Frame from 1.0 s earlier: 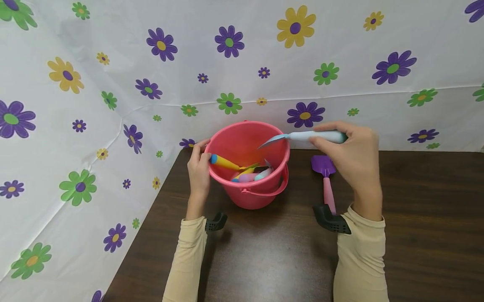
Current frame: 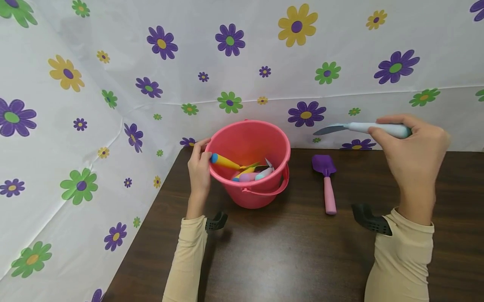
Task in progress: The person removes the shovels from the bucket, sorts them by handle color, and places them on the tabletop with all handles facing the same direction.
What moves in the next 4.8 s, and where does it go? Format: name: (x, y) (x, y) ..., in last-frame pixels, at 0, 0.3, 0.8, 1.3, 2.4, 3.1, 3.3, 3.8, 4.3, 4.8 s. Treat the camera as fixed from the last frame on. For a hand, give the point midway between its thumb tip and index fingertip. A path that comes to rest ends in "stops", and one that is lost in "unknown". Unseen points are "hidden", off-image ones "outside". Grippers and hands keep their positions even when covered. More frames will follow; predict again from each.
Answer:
light blue toy shovel: (361, 128) (370, 130) (378, 139) (377, 143) (366, 152) (367, 166) (364, 174) (358, 182) stops
right hand: (380, 121) (390, 123) (399, 133) (398, 139) (380, 145) (376, 176) (373, 184) (364, 199) (363, 197) (364, 193)

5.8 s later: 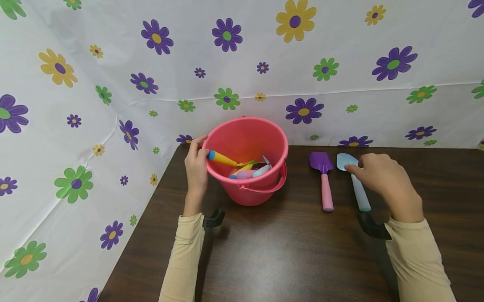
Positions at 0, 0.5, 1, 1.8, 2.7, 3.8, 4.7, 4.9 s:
right hand: (359, 171) (355, 165) (348, 152) (334, 138) (278, 141) (238, 153) (221, 158) (220, 158)

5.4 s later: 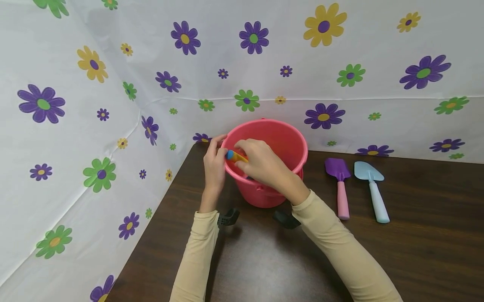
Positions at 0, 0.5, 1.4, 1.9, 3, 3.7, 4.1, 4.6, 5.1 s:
yellow toy shovel with blue handle tip: (240, 159) (236, 157) (236, 156) (232, 157) (240, 157) hidden hidden (255, 155) (261, 154)
right hand: (235, 159) (233, 159) (233, 164) (232, 165) (240, 164) (244, 167) (245, 166) (256, 161) (266, 149)

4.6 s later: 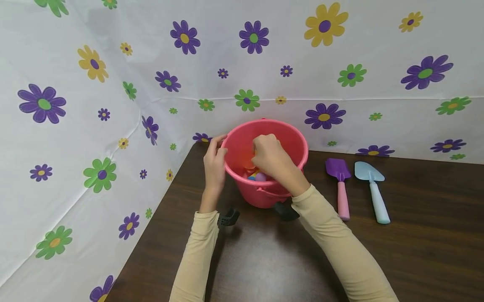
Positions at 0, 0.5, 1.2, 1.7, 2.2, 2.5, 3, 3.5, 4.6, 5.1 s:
yellow toy shovel with blue handle tip: (254, 158) (261, 157) (279, 152) (291, 151) (292, 154) (295, 151) (301, 143) (331, 131) (426, 129) (451, 141)
right hand: (256, 161) (266, 149) (287, 143) (301, 141) (301, 147) (304, 152) (315, 140) (357, 127) (469, 121) outside

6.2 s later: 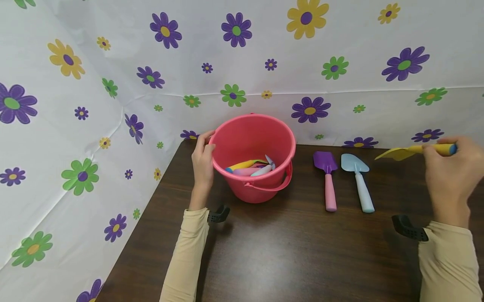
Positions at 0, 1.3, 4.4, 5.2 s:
yellow toy shovel with blue handle tip: (415, 149) (401, 152) (392, 188) (392, 188)
right hand: (445, 139) (427, 141) unknown

